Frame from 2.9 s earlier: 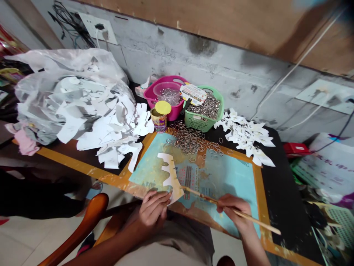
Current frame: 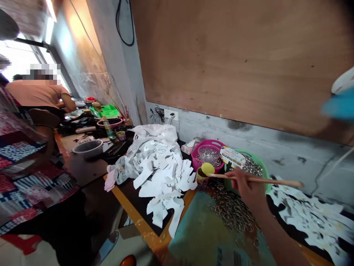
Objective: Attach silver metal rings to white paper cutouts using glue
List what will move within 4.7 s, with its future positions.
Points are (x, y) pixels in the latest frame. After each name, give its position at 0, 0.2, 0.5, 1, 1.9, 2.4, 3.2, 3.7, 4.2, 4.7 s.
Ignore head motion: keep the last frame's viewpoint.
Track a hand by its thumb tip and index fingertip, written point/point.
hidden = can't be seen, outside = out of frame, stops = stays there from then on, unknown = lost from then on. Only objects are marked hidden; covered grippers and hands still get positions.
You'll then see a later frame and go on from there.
long wooden glue brush: (252, 179) (219, 167) (224, 167) (262, 201) (287, 255) outside outside outside (254, 189) (219, 172)
white notched paper cutout: hidden hidden hidden hidden (211, 246) outside outside outside outside (211, 264)
right hand: (234, 169)/(225, 176) (205, 162)/(208, 176) (208, 160)/(207, 172) (272, 186)/(257, 197) (278, 240)/(270, 238) (241, 255)/(235, 249) outside outside (230, 179)/(229, 183) (206, 168)/(206, 174)

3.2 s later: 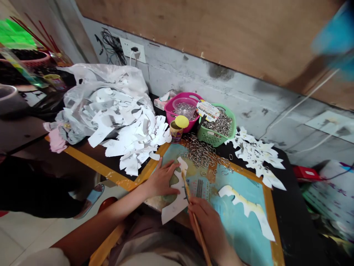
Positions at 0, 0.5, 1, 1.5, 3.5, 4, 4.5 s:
long wooden glue brush: (195, 218) (196, 212) (221, 132) (190, 122) hidden (210, 200) (221, 190)
right hand: (194, 211)/(186, 210) (202, 235)/(195, 234) (200, 125)/(198, 130) (176, 119)/(177, 125) unknown

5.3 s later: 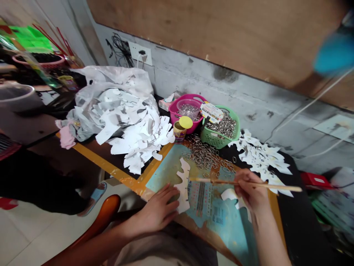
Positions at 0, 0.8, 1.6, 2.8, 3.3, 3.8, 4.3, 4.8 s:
long wooden glue brush: (243, 184) (205, 125) (225, 188) hidden (231, 195) (229, 203) (233, 206) (231, 192)
right hand: (236, 179)/(235, 179) (193, 124)/(192, 126) (222, 184)/(218, 188) unknown

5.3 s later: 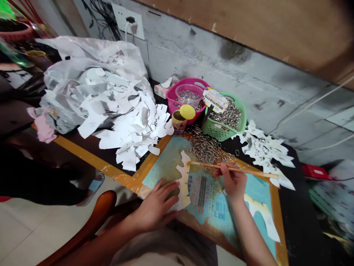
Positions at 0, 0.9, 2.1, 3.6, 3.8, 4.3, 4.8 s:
long wooden glue brush: (232, 169) (229, 181) (210, 117) (236, 178) (237, 179) (234, 177) (234, 180)
white notched paper cutout: (183, 183) (182, 191) stops
left hand: (175, 212)/(178, 204) (182, 171)/(185, 157) (179, 173)/(185, 157) (179, 169)/(185, 155) stops
right hand: (222, 166)/(218, 168) (216, 174)/(212, 174) (191, 108)/(194, 119) (218, 171)/(215, 170) (220, 171)/(217, 170) (218, 168)/(214, 165) (219, 171)/(214, 168)

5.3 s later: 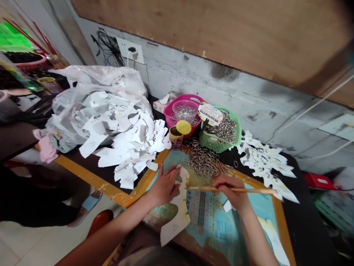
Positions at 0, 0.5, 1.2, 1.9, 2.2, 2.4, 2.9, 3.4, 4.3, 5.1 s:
long wooden glue brush: (231, 190) (227, 181) (229, 189) (306, 244) outside (303, 263) outside outside outside outside
white notched paper cutout: (265, 225) (265, 225) (265, 225) (265, 225) (265, 225) (273, 229) outside outside outside outside
white notched paper cutout: (181, 207) (181, 207) (181, 207) (183, 201) (185, 201) (203, 196) (243, 197) (261, 209) stops
left hand: (177, 183)/(183, 169) (177, 184)/(183, 169) (178, 184)/(183, 169) (177, 229)/(179, 213) (171, 230)/(172, 232) (205, 214)/(202, 216) (274, 216)/(274, 216) (230, 188)/(234, 189) (247, 231)/(249, 231) (243, 217)/(247, 221)
right hand: (220, 183)/(214, 186) (216, 175)/(210, 177) (220, 187)/(215, 191) outside/(301, 223) (319, 265)/(317, 265) (284, 255)/(287, 252) outside outside outside outside

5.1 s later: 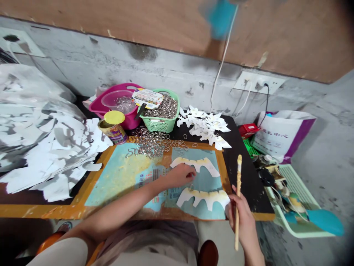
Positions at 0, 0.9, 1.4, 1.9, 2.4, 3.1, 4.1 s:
long wooden glue brush: (238, 202) (245, 208) (245, 210) (244, 210) (245, 211) (246, 212) (240, 209)
white notched paper cutout: (205, 197) (206, 196) (208, 199) (214, 198) (205, 197) (211, 199) (202, 196)
silver metal ring: hidden (185, 151) (211, 191) stops
left hand: (190, 176)/(194, 178) (186, 155)/(190, 152) (214, 190)/(214, 190) (211, 189)/(211, 188) (192, 153)/(190, 147) (219, 188)/(216, 190) (210, 169)/(202, 169)
right hand: (230, 206)/(228, 198) (236, 205)/(235, 198) (237, 206)/(234, 200) (236, 207)/(234, 200) (237, 207)/(235, 200) (237, 208)/(235, 201) (233, 206)/(231, 199)

